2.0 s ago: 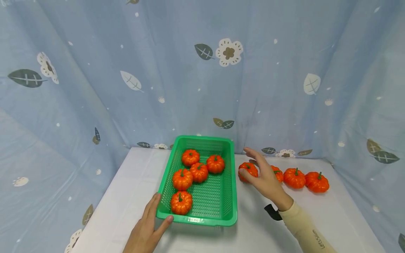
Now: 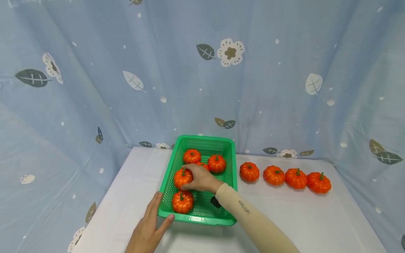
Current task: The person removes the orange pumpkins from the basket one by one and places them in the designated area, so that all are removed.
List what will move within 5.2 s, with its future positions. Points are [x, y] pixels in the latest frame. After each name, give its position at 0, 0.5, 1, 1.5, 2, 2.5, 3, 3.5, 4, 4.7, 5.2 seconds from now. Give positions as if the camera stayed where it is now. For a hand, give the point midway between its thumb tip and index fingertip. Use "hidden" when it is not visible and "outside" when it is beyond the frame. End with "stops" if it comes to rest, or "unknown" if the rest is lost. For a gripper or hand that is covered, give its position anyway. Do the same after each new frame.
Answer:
orange toy pumpkin: [184, 179] [192, 175] [223, 173] [255, 172] [256, 190] [252, 193] [253, 193] [251, 198] stops
right hand: [179, 179] [189, 175] [223, 173] [256, 173] [255, 192] [252, 195] [251, 195] [253, 190] [245, 174] [213, 157] [207, 161]

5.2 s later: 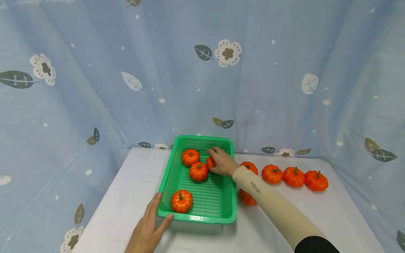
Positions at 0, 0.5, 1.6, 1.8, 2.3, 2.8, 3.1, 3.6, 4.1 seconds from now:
orange toy pumpkin: [214, 162] [213, 163] [212, 161] [212, 160] [212, 157] [226, 156] [245, 159] [272, 170] [279, 184]
right hand: [206, 161] [208, 165] [206, 163] [206, 161] [206, 159] [221, 157] [242, 159] [270, 170] [278, 183]

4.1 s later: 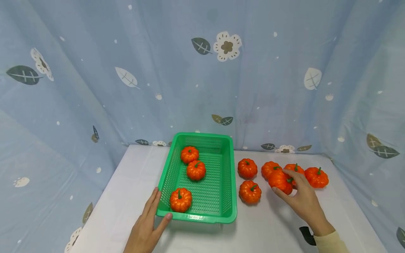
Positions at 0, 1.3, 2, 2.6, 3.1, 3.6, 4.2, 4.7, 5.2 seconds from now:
orange toy pumpkin: [280, 182] [274, 192] [274, 192] [276, 194] stops
right hand: [278, 181] [270, 193] [271, 190] [264, 183] [248, 180] [223, 181] [203, 176] [195, 163] [192, 154]

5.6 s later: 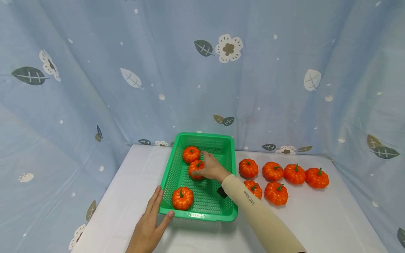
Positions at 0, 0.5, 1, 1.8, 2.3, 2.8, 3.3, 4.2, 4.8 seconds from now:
orange toy pumpkin: [197, 170] [197, 170] [196, 170] [194, 167] [199, 163] [223, 163] [264, 163] [302, 188] [303, 194]
right hand: [195, 163] [193, 169] [193, 170] [190, 167] [196, 162] [221, 162] [265, 163] [304, 188] [305, 194]

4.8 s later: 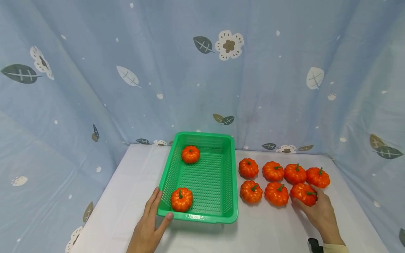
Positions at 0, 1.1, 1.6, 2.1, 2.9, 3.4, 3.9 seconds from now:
right hand: [306, 194] [303, 182] [262, 171] [226, 155] [199, 139] [188, 147] [188, 153]

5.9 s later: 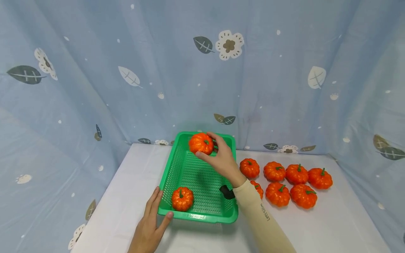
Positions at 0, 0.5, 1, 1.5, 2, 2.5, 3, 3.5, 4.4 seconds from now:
orange toy pumpkin: [201, 145] [226, 150] [270, 160] [311, 173] [336, 192] [332, 201] stops
right hand: [200, 143] [228, 149] [272, 160] [315, 172] [342, 191] [340, 200] [337, 200] [345, 191] [230, 155]

